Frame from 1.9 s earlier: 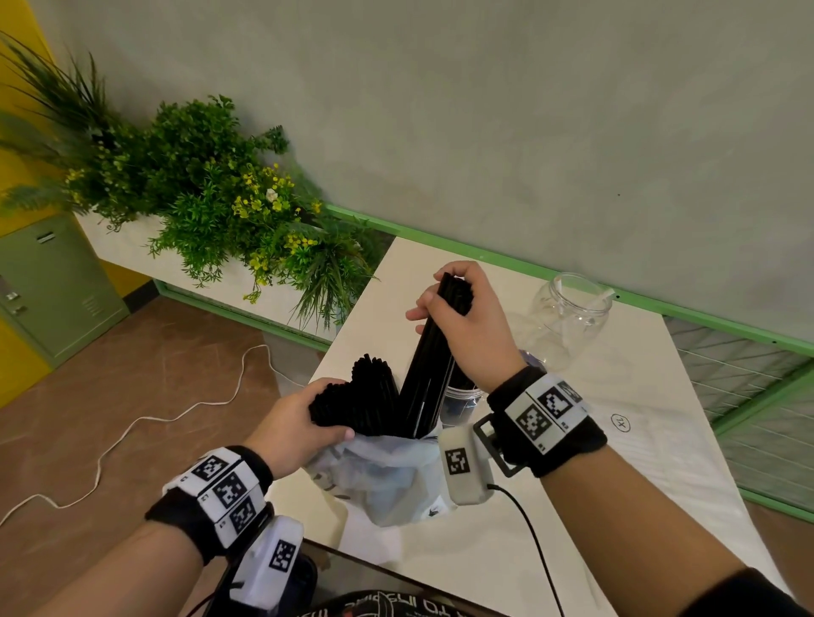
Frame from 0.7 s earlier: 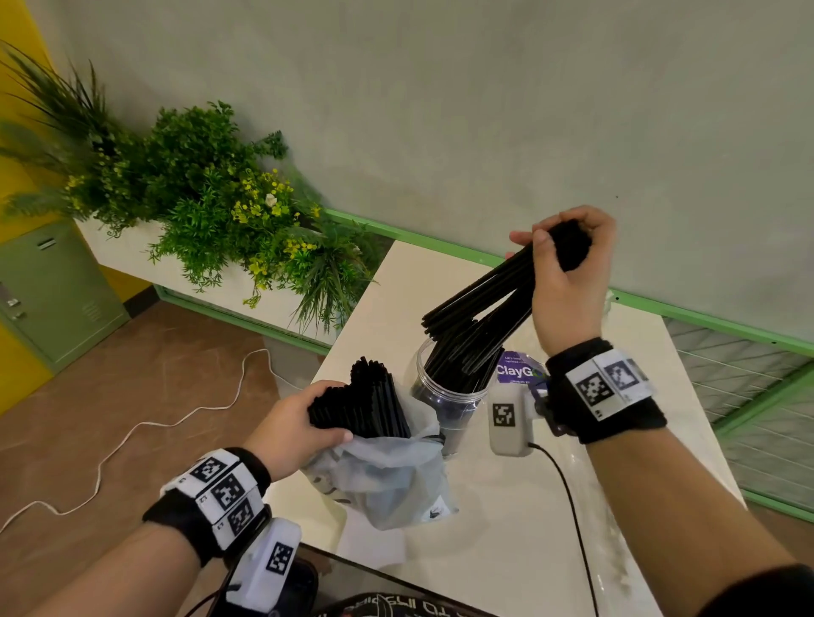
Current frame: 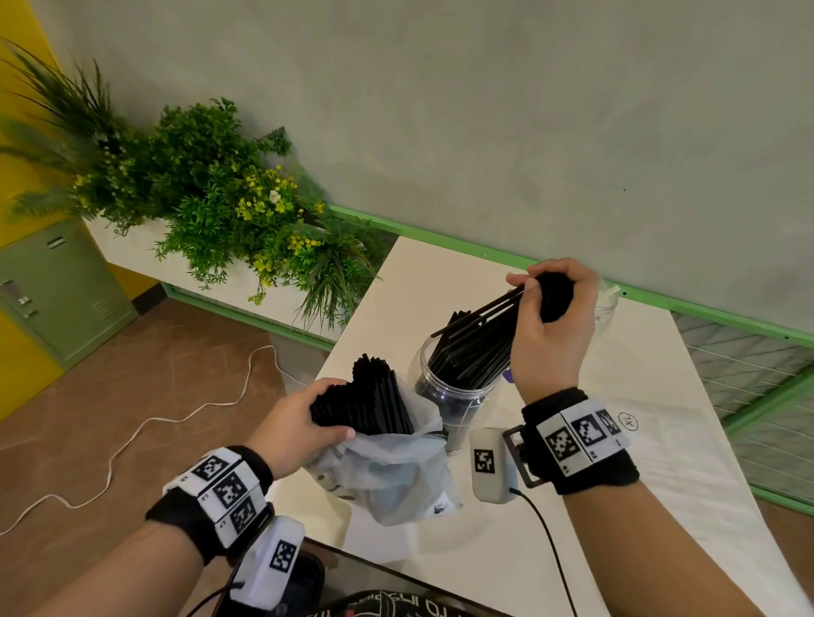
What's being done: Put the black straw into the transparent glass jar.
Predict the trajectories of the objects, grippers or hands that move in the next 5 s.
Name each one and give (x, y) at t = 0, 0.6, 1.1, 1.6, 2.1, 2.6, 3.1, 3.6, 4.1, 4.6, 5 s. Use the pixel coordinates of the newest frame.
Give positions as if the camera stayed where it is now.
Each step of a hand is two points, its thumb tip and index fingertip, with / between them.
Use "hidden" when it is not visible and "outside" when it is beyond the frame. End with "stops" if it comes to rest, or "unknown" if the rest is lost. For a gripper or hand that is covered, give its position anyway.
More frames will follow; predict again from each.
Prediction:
bundle of black straws: (490, 333) (479, 342) (469, 343) (450, 356) (453, 361) (449, 360) hidden hidden hidden hidden hidden
right hand: (539, 283)/(545, 268) (515, 294)/(521, 273) (504, 294)/(517, 270) (447, 319)/(442, 308) (449, 322)/(455, 314) (444, 321)/(444, 310) (449, 340)/(447, 328) (469, 370)/(459, 354) (481, 344)/(470, 336) (445, 380)/(448, 341) (437, 325)/(434, 327)

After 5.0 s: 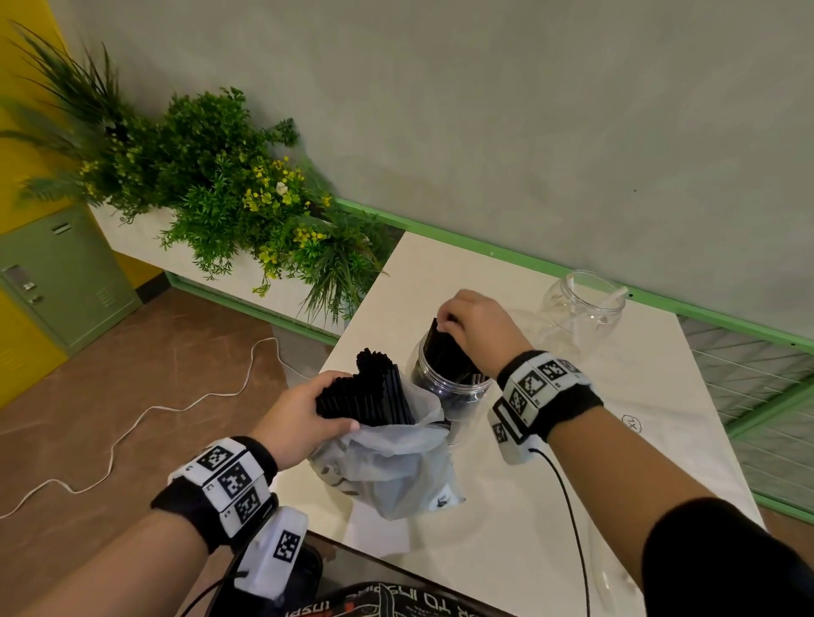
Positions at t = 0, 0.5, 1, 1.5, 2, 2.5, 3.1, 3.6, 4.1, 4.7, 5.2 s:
right hand: (444, 322)/(441, 324) (458, 391)/(461, 364) (473, 326)/(463, 309) (487, 348)/(484, 339) (462, 366)/(466, 345) (506, 340)/(498, 317) (441, 346)/(450, 290) (443, 323)/(461, 306) (429, 338)/(433, 338) (446, 325)/(448, 314) (444, 314)/(447, 309)

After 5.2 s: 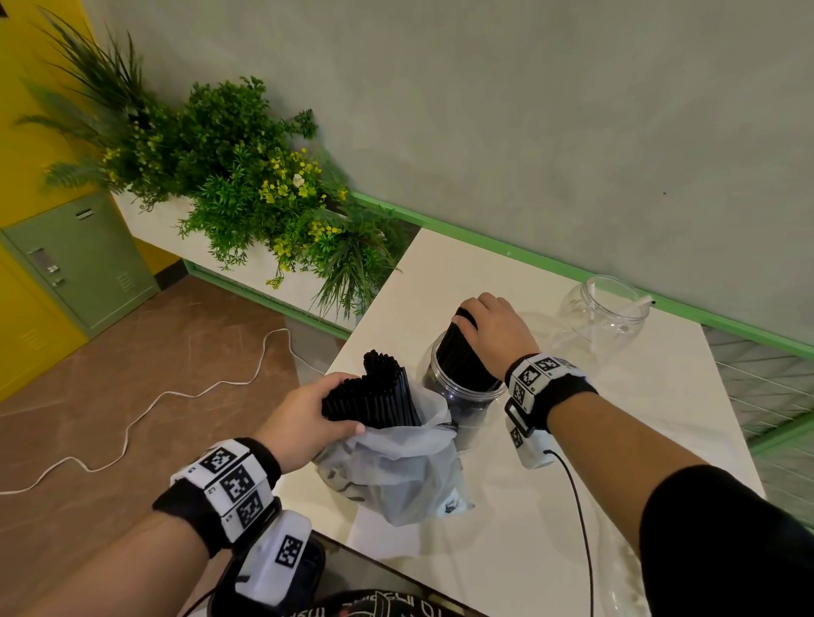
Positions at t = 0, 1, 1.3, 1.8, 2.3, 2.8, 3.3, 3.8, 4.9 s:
bundle of black straws: hidden hidden (441, 422) (467, 381) (494, 346) (532, 338) (530, 324) (492, 361) hidden
plastic bag of black straws: (389, 448) (385, 460) (390, 460) (395, 462) stops
left hand: (362, 427)/(366, 385) (366, 436)/(369, 395) (368, 434)/(370, 396) (373, 432)/(379, 394) (372, 429)/(377, 391) (373, 427)/(380, 389) (373, 428)/(379, 390) (375, 428)/(383, 391) (373, 425)/(378, 385)
right hand: (458, 318)/(461, 311) (386, 423)/(405, 404) (424, 386)/(430, 389) (477, 315)/(484, 308) (518, 269)/(530, 262) (577, 262)/(593, 256) (588, 259)/(600, 253) (502, 314)/(507, 306) (441, 351)/(449, 330)

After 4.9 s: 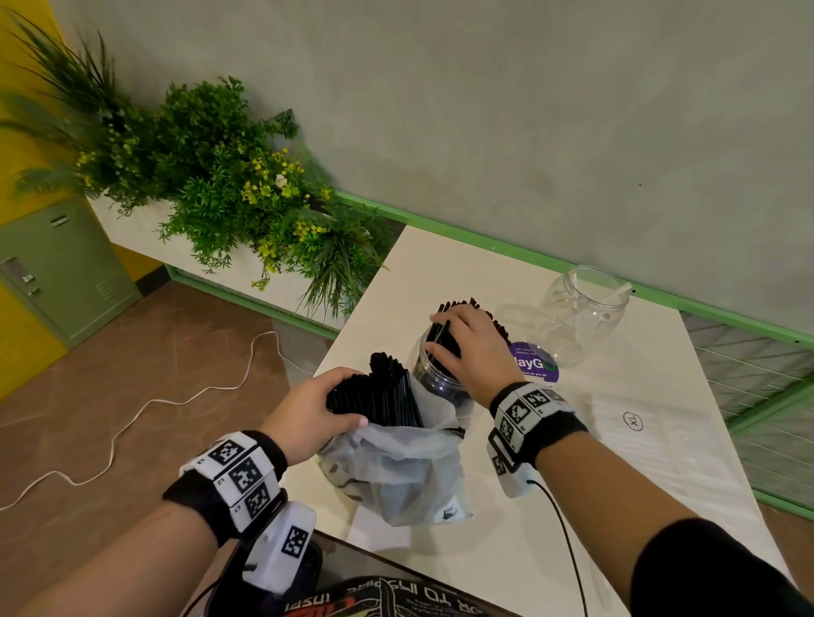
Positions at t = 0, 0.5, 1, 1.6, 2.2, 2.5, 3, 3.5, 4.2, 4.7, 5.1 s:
right hand: (429, 344)/(436, 323) (449, 314)/(441, 279) (444, 303)/(442, 295) (471, 344)/(463, 313) (430, 335)/(457, 281) (440, 315)/(458, 312) (431, 317)/(446, 303) (453, 302)/(451, 291) (442, 344)/(449, 299) (436, 313)/(455, 295) (388, 395)/(409, 340)

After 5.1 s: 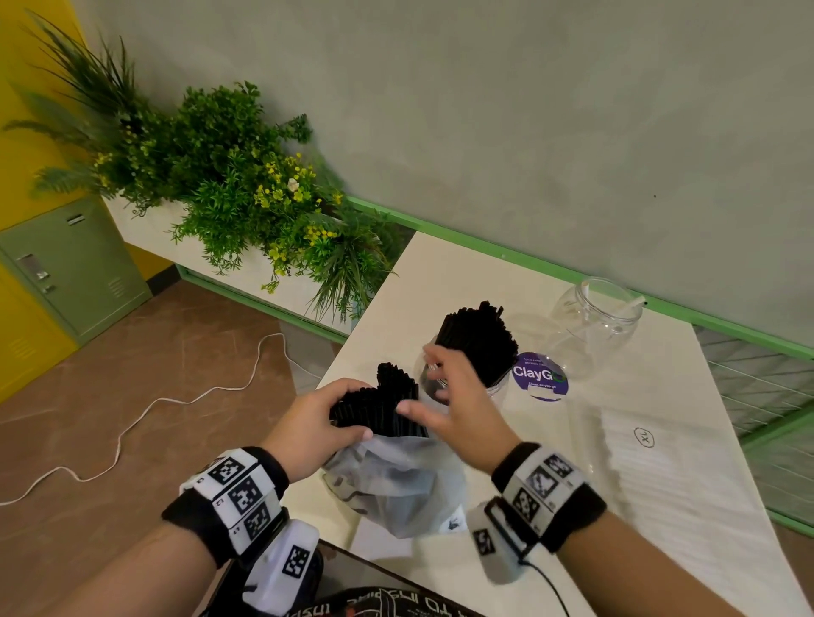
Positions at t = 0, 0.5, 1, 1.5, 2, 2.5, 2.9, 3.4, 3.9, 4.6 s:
bundle of black straws: hidden hidden (453, 427) (463, 401) (482, 371) (519, 361) (497, 351) (525, 323) (530, 328) (476, 353)
plastic bag of black straws: (394, 458) (390, 471) (401, 471) (406, 471) (408, 469) (410, 471) (413, 467) (412, 462) (411, 465) (413, 469)
left hand: (368, 432)/(375, 395) (367, 440)/(375, 402) (374, 437)/(380, 401) (378, 430)/(384, 394) (378, 420)/(383, 390) (377, 423)/(385, 389) (380, 420)/(388, 388) (378, 418)/(386, 386) (376, 420)/(384, 389) (379, 426)/(388, 394)
right hand: (397, 406)/(419, 350) (387, 439)/(407, 410) (430, 392)/(446, 393) (465, 334)/(468, 320) (504, 299)/(502, 282) (556, 291)/(564, 272) (511, 279)/(507, 260) (565, 258)/(572, 237) (598, 281)/(613, 264) (478, 314)/(487, 299)

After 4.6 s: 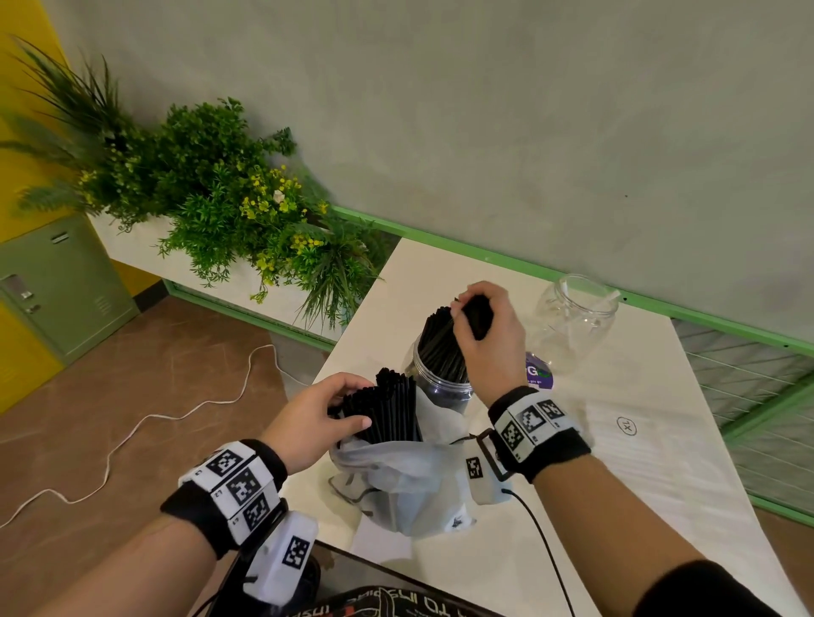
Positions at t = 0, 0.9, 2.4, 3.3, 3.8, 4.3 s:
bundle of black straws: (457, 346) (464, 361) hidden hidden hidden hidden
right hand: (457, 309)/(465, 294) (456, 334)/(473, 321) (446, 341)/(431, 317) (441, 314)/(437, 301) (448, 333)/(447, 336) (432, 314)/(426, 305)

